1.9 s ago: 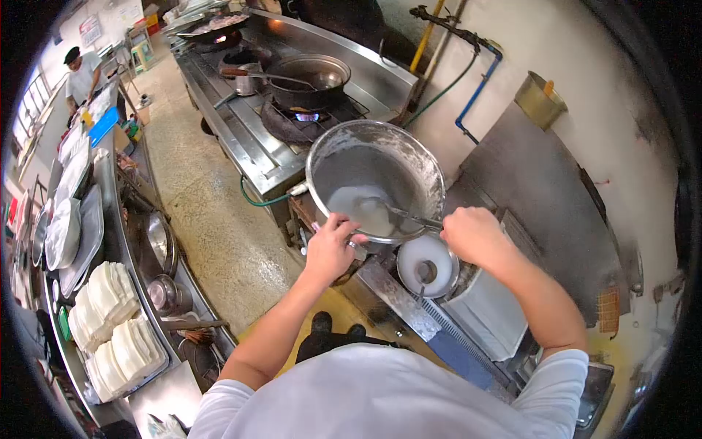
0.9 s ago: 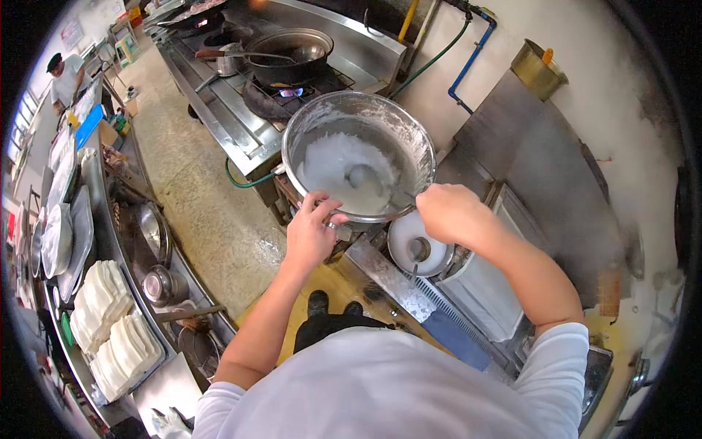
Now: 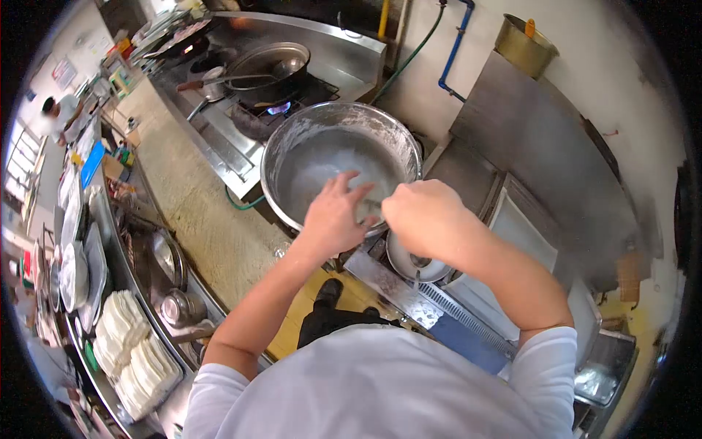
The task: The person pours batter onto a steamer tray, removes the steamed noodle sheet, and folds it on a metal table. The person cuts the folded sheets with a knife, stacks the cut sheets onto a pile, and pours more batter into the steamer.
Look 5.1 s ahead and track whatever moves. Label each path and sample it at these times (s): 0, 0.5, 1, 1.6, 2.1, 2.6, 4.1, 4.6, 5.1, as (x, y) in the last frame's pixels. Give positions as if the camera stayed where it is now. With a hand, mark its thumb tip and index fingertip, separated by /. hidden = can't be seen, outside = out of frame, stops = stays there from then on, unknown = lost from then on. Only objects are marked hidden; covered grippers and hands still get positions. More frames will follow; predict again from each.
large steel mixing bowl: (340, 168) (342, 167) (342, 170) (331, 177) (327, 179) (339, 169) stops
long ladle with wooden handle: (378, 205) (284, 154) (284, 153) (283, 171) (289, 176) (288, 142) (264, 41) (254, 63) (299, 162)
small metal measuring cup: (420, 259) (420, 251) (433, 245) (350, 183) (344, 215) (315, 198) (367, 160) (368, 165) (374, 167)
left hand: (373, 215)/(368, 189) (290, 139)/(292, 124) (284, 135)/(283, 119) (275, 153)/(272, 132) (273, 158)/(271, 137) (280, 135)/(280, 120) (239, 1)/outside (228, 28)/(228, 12) (298, 130)/(301, 125)
right hand: (409, 224)/(407, 222) (427, 253)/(436, 253) (430, 262)/(428, 261) (366, 195)/(368, 192) (357, 226)/(356, 230) (339, 208)/(339, 214) (390, 174)/(393, 181) (390, 184)/(391, 191) (393, 186)/(394, 196)

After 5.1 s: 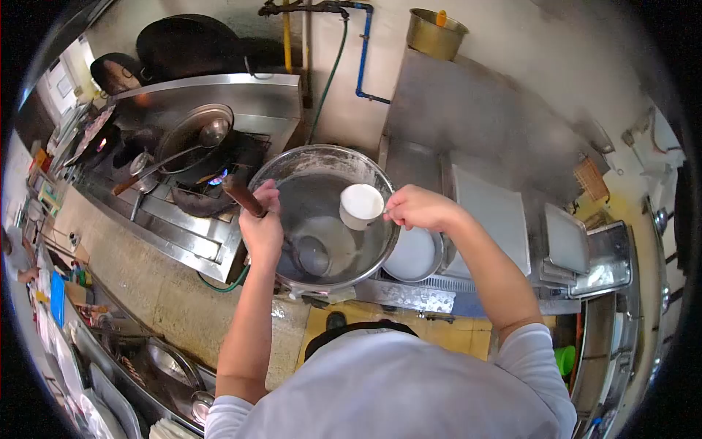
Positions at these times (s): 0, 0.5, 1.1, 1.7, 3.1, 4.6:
long ladle with wooden handle: (274, 225) (298, 181) stops
small metal measuring cup: (361, 205) (462, 197) (513, 230) (511, 231) (533, 211) (480, 194)
left hand: (275, 198)/(276, 192) (241, 211)/(176, 216) (482, 263)/(484, 247) (479, 271)/(477, 257) (496, 255)/(492, 238) (428, 274)/(427, 264)
right hand: (388, 215)/(392, 223) (482, 213)/(484, 219) (515, 246)/(515, 247) (513, 246)/(513, 248) (529, 220)/(526, 217) (491, 230)/(483, 220)

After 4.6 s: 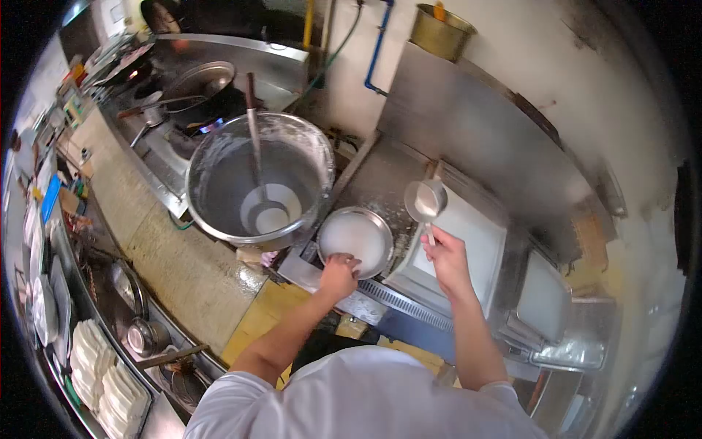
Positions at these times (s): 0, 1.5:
small metal measuring cup: (426, 200) (355, 257)
left hand: (356, 274)/(359, 263) (311, 367)/(303, 358)
right hand: (427, 245)/(422, 231) (358, 273)/(357, 262)

